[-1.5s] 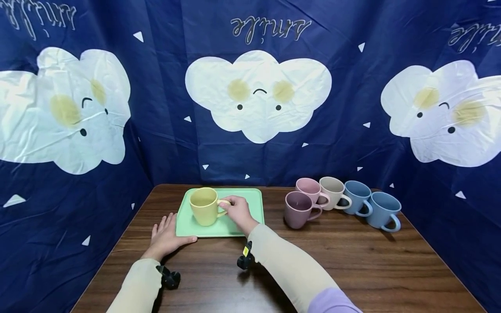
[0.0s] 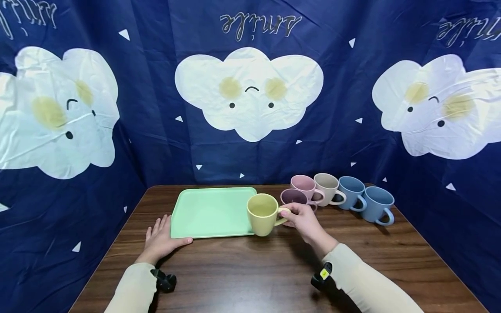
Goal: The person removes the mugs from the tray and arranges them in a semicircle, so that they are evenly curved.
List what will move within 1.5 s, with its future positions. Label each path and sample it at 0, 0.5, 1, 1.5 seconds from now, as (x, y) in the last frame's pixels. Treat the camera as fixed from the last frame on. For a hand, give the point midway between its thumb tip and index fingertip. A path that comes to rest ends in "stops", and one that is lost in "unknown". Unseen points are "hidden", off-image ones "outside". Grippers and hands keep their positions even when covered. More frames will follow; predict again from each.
yellow mug: (263, 215) (282, 222) (297, 229) (300, 231)
right hand: (274, 212) (293, 220) (309, 227) (311, 229)

